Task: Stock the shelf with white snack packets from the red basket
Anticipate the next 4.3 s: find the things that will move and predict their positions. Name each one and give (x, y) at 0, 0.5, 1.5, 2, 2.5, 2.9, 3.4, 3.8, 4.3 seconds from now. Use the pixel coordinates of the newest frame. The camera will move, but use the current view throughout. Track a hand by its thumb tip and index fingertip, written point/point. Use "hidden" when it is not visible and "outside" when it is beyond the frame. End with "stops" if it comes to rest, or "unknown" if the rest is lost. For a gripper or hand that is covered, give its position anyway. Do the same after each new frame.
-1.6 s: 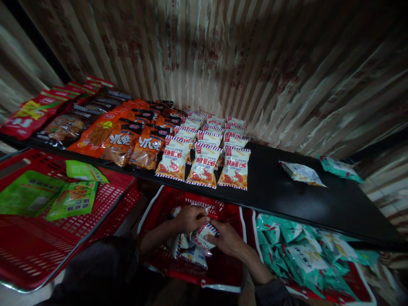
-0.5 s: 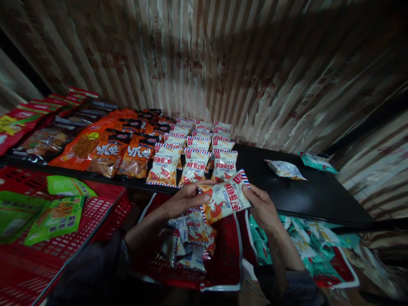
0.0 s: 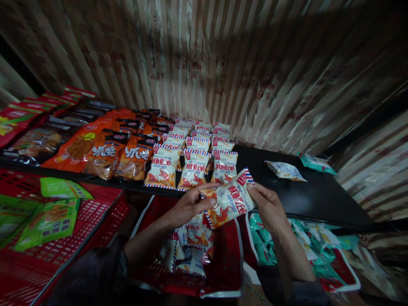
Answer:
white snack packet with striped edges: (228, 201) (231, 214) (216, 191) (205, 180) (218, 177) (220, 178) (221, 180) (226, 181) (229, 183)
left hand: (218, 202)/(220, 187) (217, 212)/(226, 203) (211, 187)/(212, 180) (202, 176)/(199, 170) (218, 198)/(201, 167) (216, 196)/(208, 168) (215, 198)/(209, 173) (216, 201)/(209, 183) (214, 203)/(219, 194)
right hand: (246, 185)/(238, 191) (244, 192)/(238, 197) (237, 194)/(230, 183) (211, 209)/(213, 210) (222, 200)/(224, 201) (218, 203)/(220, 206) (236, 192)/(232, 182) (235, 193)/(237, 181) (239, 190)/(233, 181)

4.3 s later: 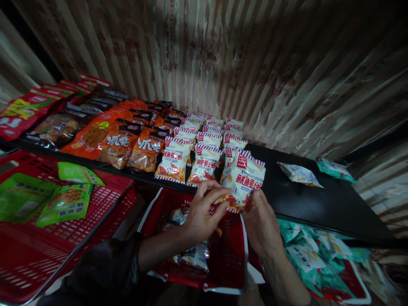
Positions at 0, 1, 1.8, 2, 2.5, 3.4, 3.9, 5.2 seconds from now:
white snack packet with striped edges: (242, 181) (229, 189) (229, 194) (231, 194) (232, 197) (238, 190) (240, 184) (231, 174)
left hand: (225, 200)/(232, 192) (224, 187)/(220, 179) (225, 188)/(225, 185) (233, 202)/(226, 187) (232, 202)/(230, 191) (231, 201)/(233, 192) (229, 197)/(225, 182) (220, 185)/(219, 178)
right hand: (254, 189)/(246, 179) (238, 196)/(235, 184) (243, 191)/(236, 182) (244, 191)/(237, 183) (247, 189)/(241, 187) (253, 185)/(245, 185) (248, 188)/(243, 182) (241, 191)/(241, 178)

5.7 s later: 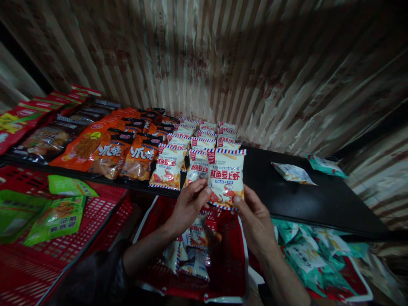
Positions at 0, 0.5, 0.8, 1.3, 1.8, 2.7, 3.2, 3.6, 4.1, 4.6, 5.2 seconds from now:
white snack packet with striped edges: (225, 178) (224, 179) (228, 185) (217, 190) (208, 188) (207, 189) (208, 188) (205, 190) (206, 193) (218, 177) (217, 177)
left hand: (212, 189)/(212, 184) (207, 195)/(209, 175) (208, 201)/(210, 179) (198, 182)/(200, 192) (186, 170)/(191, 178) (189, 170)/(189, 174) (190, 170)/(191, 174) (189, 169)/(190, 174) (188, 166)/(188, 172) (214, 191)/(215, 182) (215, 193)/(216, 184)
right hand: (236, 196)/(236, 183) (233, 200)/(237, 184) (233, 214)/(237, 194) (216, 224)/(206, 210) (209, 231)/(206, 215) (229, 203)/(225, 193) (228, 203)/(227, 194) (227, 204)/(227, 194) (233, 202)/(234, 203) (239, 197)/(241, 199) (237, 198)/(237, 198)

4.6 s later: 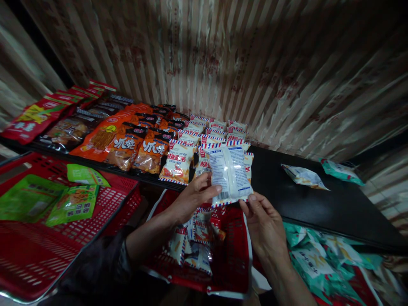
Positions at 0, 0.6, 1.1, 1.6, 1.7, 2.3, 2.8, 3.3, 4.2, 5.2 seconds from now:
white snack packet with striped edges: (228, 174) (227, 174) (233, 177) (240, 182) (243, 183) (249, 181) (239, 182) (238, 187) (235, 190) (241, 196)
left hand: (224, 187)/(225, 179) (225, 189)/(226, 181) (231, 194)/(227, 177) (225, 196)/(228, 179) (223, 197)/(230, 180) (220, 190)/(222, 180) (228, 192)/(229, 184) (232, 198)/(228, 190) (226, 191)/(223, 193) (233, 200)/(230, 197)
right hand: (249, 195)/(250, 197) (246, 196)/(246, 196) (246, 204)/(243, 190) (247, 206)/(254, 186) (249, 210)/(255, 187) (248, 199)/(245, 187) (237, 204)/(234, 192) (239, 202)/(234, 188) (240, 200)/(232, 189) (246, 205)/(238, 196)

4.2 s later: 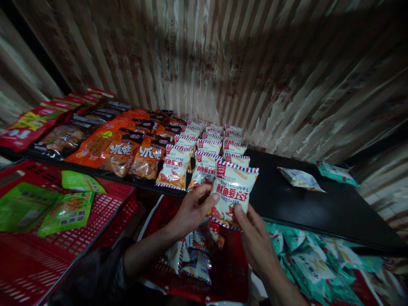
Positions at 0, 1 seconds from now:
white snack packet with striped edges: (232, 195) (237, 201)
left hand: (223, 196)/(220, 198) (229, 205)/(227, 202)
right hand: (236, 205)/(229, 193) (243, 210)/(235, 201)

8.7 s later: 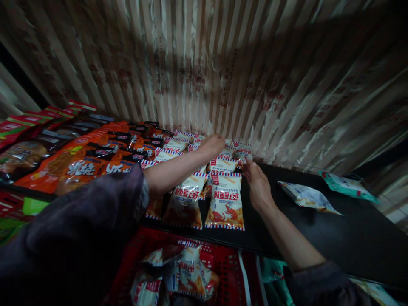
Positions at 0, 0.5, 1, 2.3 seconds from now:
left hand: (223, 140)/(225, 144) (226, 219)/(225, 193) (221, 221)/(222, 193) (213, 244)/(224, 221)

